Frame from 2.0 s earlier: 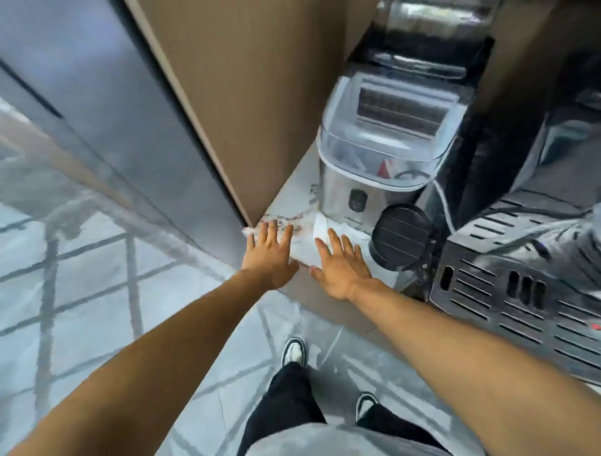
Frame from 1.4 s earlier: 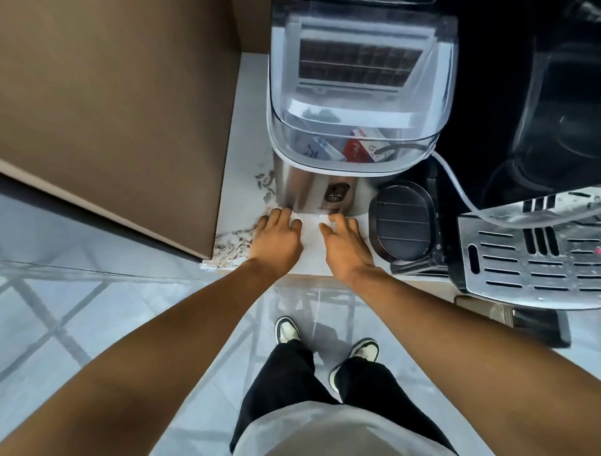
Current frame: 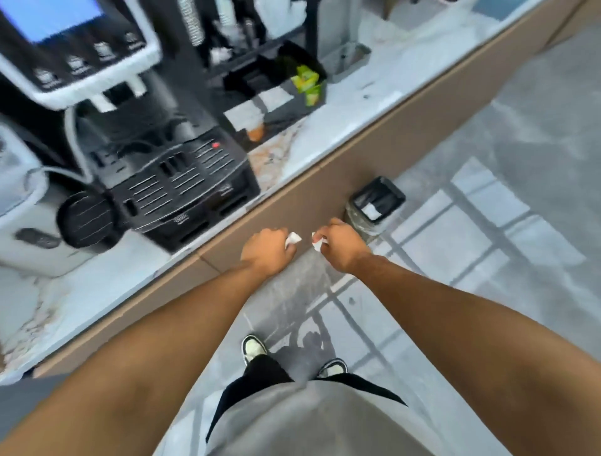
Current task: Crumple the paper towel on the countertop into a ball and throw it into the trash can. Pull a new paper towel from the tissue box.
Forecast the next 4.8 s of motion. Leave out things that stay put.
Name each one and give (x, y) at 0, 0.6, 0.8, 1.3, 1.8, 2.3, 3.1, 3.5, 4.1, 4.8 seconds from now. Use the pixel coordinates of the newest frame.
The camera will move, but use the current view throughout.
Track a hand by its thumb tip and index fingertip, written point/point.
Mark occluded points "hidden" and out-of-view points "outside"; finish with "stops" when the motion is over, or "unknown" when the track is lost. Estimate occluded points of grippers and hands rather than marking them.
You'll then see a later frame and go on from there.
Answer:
crumpled white paper towel: (318, 244) (439, 190) (440, 173) (426, 148) (404, 163) (394, 176) hidden hidden hidden hidden
crumpled white paper towel piece: (293, 239) (393, 189) (395, 173) (396, 156) (385, 166) (379, 182) hidden hidden hidden hidden
left hand: (291, 244)/(283, 247) (389, 191)/(382, 192) (393, 175)/(384, 178) (395, 157)/(389, 159) (386, 168)/(384, 172) (382, 179)/(370, 187) (393, 156)/(379, 162) (409, 108)/(395, 116) (439, 25)/(421, 29) outside
right hand: (327, 244)/(316, 242) (440, 196)/(437, 188) (447, 173)/(441, 173) (436, 146)/(425, 147) (411, 162)/(402, 158) (403, 173)/(398, 176) (412, 144)/(408, 147) (428, 96)/(428, 102) (472, 25)/(463, 28) outside

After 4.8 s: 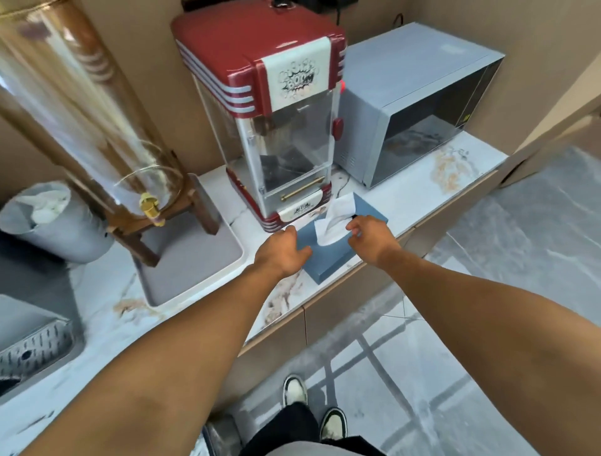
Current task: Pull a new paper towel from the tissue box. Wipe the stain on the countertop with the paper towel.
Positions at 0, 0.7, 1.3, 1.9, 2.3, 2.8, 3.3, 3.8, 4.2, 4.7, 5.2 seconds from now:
white paper towel sheet: (335, 219) (332, 222) (295, 214) (197, 367) outside outside outside outside outside outside outside
left hand: (308, 247)/(293, 239) (323, 226)/(317, 222) (274, 207)/(268, 209) (156, 402)/(162, 413) outside outside outside outside outside outside outside
right hand: (354, 237)/(349, 230) (342, 207)/(348, 209) (314, 187)/(317, 187) (205, 338)/(214, 339) (114, 450)/outside outside (5, 440)/outside outside outside outside outside

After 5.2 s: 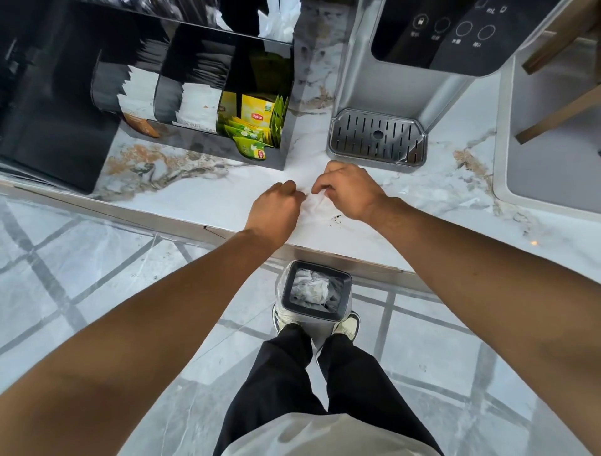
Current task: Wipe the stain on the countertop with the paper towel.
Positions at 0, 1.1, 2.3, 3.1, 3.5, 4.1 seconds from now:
white paper towel sheet: (316, 207) (354, 202) (406, 222) (339, 236) (330, 235) (370, 199)
left hand: (287, 206)/(297, 199) (339, 192)/(348, 188) (395, 200)/(405, 201) (329, 220)/(337, 216) (318, 211)/(330, 206) (287, 198)/(298, 183)
right hand: (330, 190)/(315, 190) (379, 188)/(364, 182) (436, 220)/(424, 206) (357, 235)/(348, 225) (333, 210)/(348, 232) (383, 197)/(374, 187)

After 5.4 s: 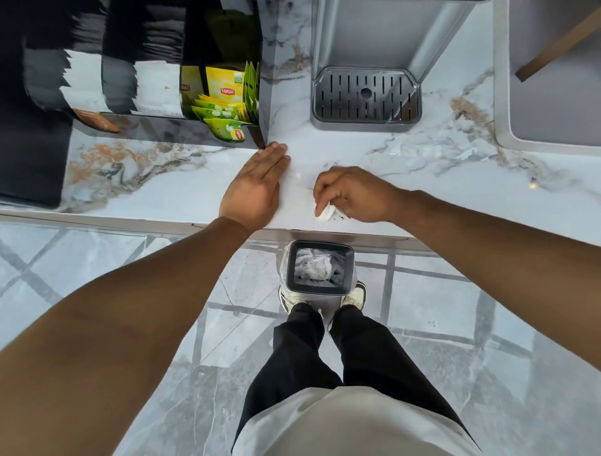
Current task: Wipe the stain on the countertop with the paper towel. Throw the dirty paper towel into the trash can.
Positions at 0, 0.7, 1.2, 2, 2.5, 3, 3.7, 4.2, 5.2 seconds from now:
white paper towel sheet: (329, 212) (327, 218) (355, 208) (330, 166) (297, 166) (290, 192) (394, 182) (382, 184) (341, 280)
left hand: (271, 178)/(282, 158) (270, 179)/(281, 160) (268, 178)/(281, 160) (269, 179)/(283, 160) (235, 185)/(249, 170) (224, 184)/(222, 167) (279, 181)/(278, 172) (278, 184)/(279, 173) (278, 188)/(282, 179)
right hand: (335, 198)/(318, 210) (340, 215)/(320, 206) (363, 202)/(345, 197) (348, 163)/(328, 158) (307, 156)/(288, 156) (306, 186)/(285, 186) (401, 192)/(389, 176) (402, 187)/(385, 175) (349, 280)/(343, 269)

